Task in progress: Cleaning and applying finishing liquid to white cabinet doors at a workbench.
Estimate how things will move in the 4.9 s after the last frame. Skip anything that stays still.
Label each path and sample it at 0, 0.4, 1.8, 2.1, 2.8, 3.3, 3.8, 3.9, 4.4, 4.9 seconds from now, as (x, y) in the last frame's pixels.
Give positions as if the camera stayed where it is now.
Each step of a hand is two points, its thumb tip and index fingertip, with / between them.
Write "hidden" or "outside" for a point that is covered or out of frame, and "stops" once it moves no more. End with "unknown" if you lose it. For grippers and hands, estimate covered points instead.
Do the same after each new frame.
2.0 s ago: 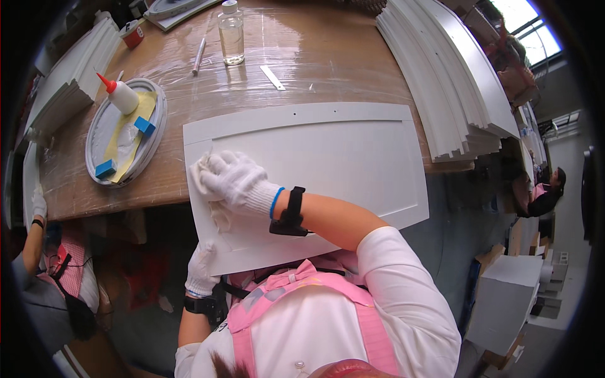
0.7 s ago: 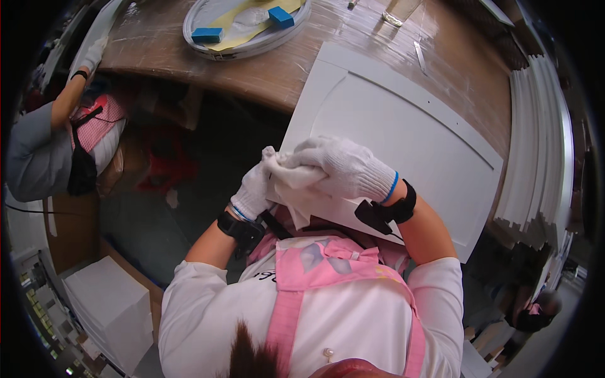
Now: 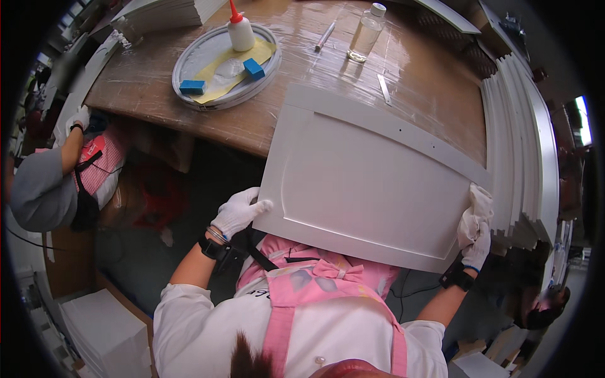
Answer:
white cabinet door: (371, 181) (360, 179) (365, 187) (369, 182) (368, 189) (364, 182) (356, 186) (354, 183) (353, 176) (348, 173)
off-white wiping cloth: (475, 215) (481, 210) (436, 286) (438, 285) (389, 142) (349, 200) (346, 134) (344, 131) (346, 125) (349, 119)
left hand: (271, 202)/(268, 194) (271, 178)/(261, 172) (254, 218)/(265, 208) (257, 212)/(266, 204) (253, 194)/(273, 194) (245, 189)/(280, 189) (276, 198)/(269, 192) (275, 200)/(268, 194) (269, 188)/(266, 186) (267, 186)/(264, 182)
right hand: (480, 221)/(479, 214) (481, 209)/(478, 194) (425, 177)/(424, 167) (437, 277)/(436, 269) (394, 158)/(405, 143) (359, 204)/(351, 191) (364, 128)/(359, 116) (362, 125)/(358, 113) (361, 120)/(361, 109) (364, 112)/(361, 106)

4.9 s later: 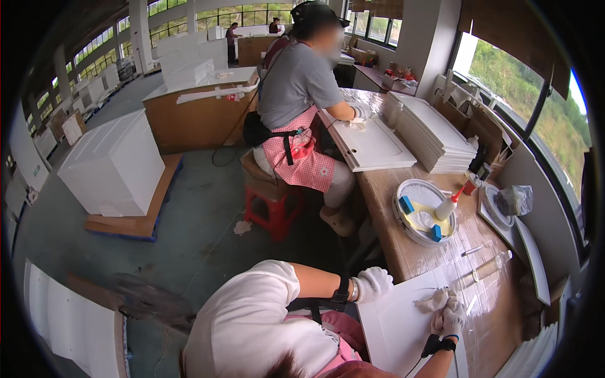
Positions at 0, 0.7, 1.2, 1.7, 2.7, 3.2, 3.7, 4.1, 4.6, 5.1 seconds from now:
white cabinet door: (408, 331) (408, 328) (406, 329) (407, 327) (408, 331) (406, 333) (407, 343) stops
left hand: (378, 290)/(378, 286) (380, 288)/(380, 285) (378, 290)/(379, 287) (376, 292)/(377, 289) (378, 290)/(378, 287) (377, 293)/(377, 289) (373, 274)/(375, 269) (371, 290)/(371, 286) stops

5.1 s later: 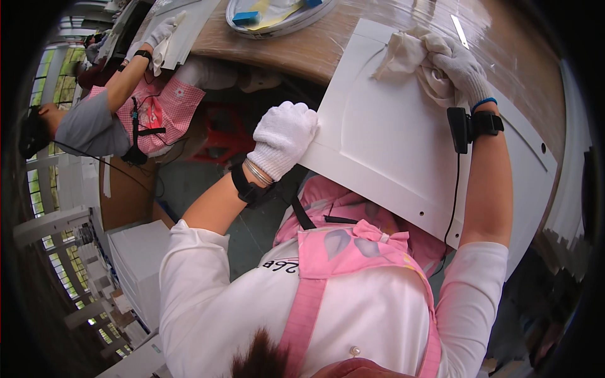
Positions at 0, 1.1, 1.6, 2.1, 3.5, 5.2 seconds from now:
white cabinet door: (425, 135) (418, 122) (421, 132) (421, 132) (444, 149) (443, 132)
off-white wiping cloth: (412, 60) (418, 58) (415, 62) (418, 56) (473, 197) (471, 199)
left hand: (313, 127)/(306, 124) (353, 181)/(358, 141) (314, 147)/(294, 112) (283, 162)/(295, 160) (319, 136)/(330, 137) (336, 157)/(329, 129)
right hand: (432, 58)/(434, 47) (441, 57)/(433, 45) (440, 58)/(432, 46) (436, 53)/(434, 41) (442, 228)/(463, 201) (451, 215)/(459, 200)

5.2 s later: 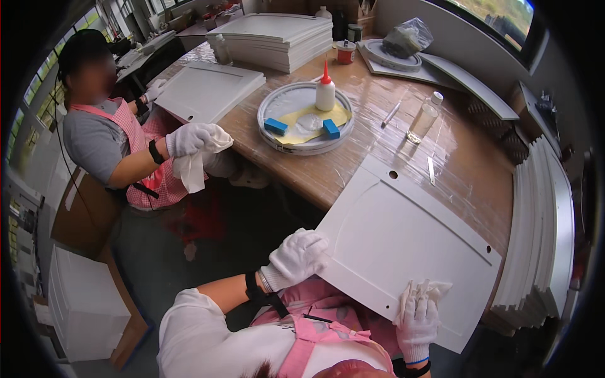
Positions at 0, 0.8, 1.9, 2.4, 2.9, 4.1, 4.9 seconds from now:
white cabinet door: (405, 250) (396, 234) (386, 227) (396, 233) stops
off-white wiping cloth: (423, 295) hidden hidden hidden (445, 287) (432, 285) (431, 286)
left hand: (320, 266)/(320, 244) (322, 257)/(344, 263) (314, 242)/(347, 252) (314, 242)/(347, 256) (315, 241)/(347, 256) (310, 236)/(342, 250) (310, 235)/(343, 249)
right hand: (407, 309)/(413, 297) (413, 286)/(413, 273) (414, 280)/(417, 270) (414, 282)/(415, 271) (419, 306)/(419, 299) (410, 292)/(415, 278) (413, 292)/(415, 280)

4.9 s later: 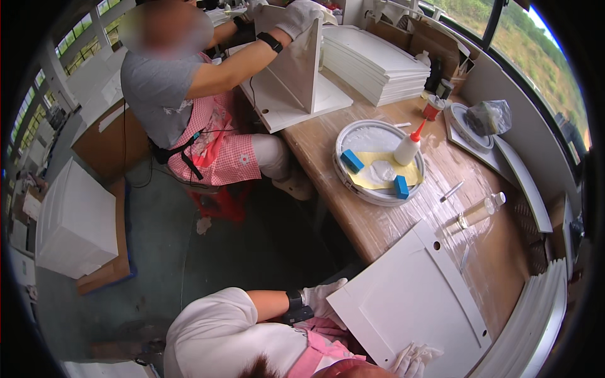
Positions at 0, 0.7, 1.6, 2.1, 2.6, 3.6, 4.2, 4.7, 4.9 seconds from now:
white cabinet door: (413, 304) (412, 306) (420, 319) (408, 301) (402, 290) (419, 311) (422, 335) (420, 334) (415, 336)
off-white wiping cloth: (418, 357) (416, 357) (516, 275) (492, 264) stops
thin metal scraper blade: (464, 260) (464, 260) (464, 260) (462, 249) (466, 262) (474, 294) outside outside (457, 377)
left hand: (341, 277)/(362, 299) (339, 278)/(361, 300) (341, 286)/(358, 300) (341, 299)/(351, 300) (338, 286)/(357, 306) (338, 282)/(349, 293) (342, 275)/(345, 281) (341, 276)/(347, 282) (333, 285)/(341, 285)
right hand: (406, 360)/(412, 351) (397, 363)/(410, 353) (527, 265)/(540, 252) (459, 257)/(465, 259) (464, 264)/(469, 264) (476, 291)/(474, 289) outside outside outside

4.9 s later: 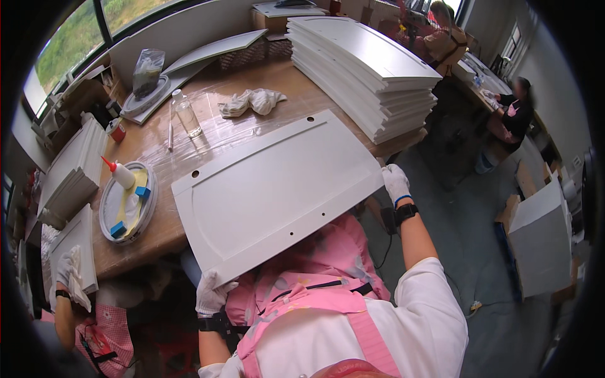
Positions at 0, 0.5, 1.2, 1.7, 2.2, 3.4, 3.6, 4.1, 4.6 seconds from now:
white cabinet door: (281, 194) (271, 209) (269, 208) (269, 210) (264, 212) (267, 214) (269, 213) (275, 205) (271, 205)
thin metal scraper blade: (351, 143) (333, 128) (330, 117) hidden hidden hidden hidden (333, 119) (335, 117)
left hand: (209, 271)/(217, 262) (221, 292)/(230, 281) (222, 293)/(230, 292) (232, 289)/(242, 285) (232, 284)/(243, 278) (235, 287)/(240, 279) (231, 288)/(241, 283) (223, 294)/(231, 291) (222, 293)/(231, 291)
right hand: (383, 167)/(385, 168) (332, 131)/(337, 132) (332, 121)/(334, 115) (343, 121)/(341, 111) (328, 111)/(329, 102) (330, 118)/(327, 109) (338, 120)/(337, 111) (333, 122)/(333, 112) (337, 121)/(339, 114)

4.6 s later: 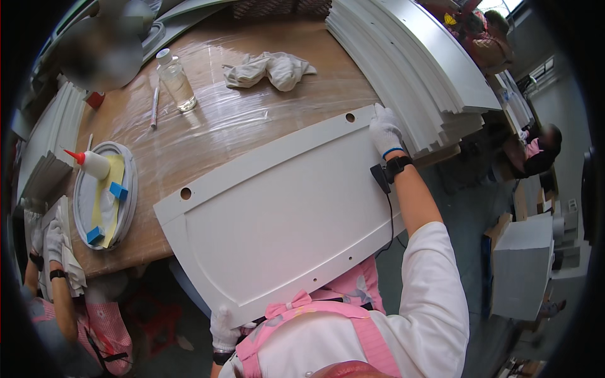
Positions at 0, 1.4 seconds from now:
right hand: (375, 116)/(378, 107) (353, 117)/(354, 108)

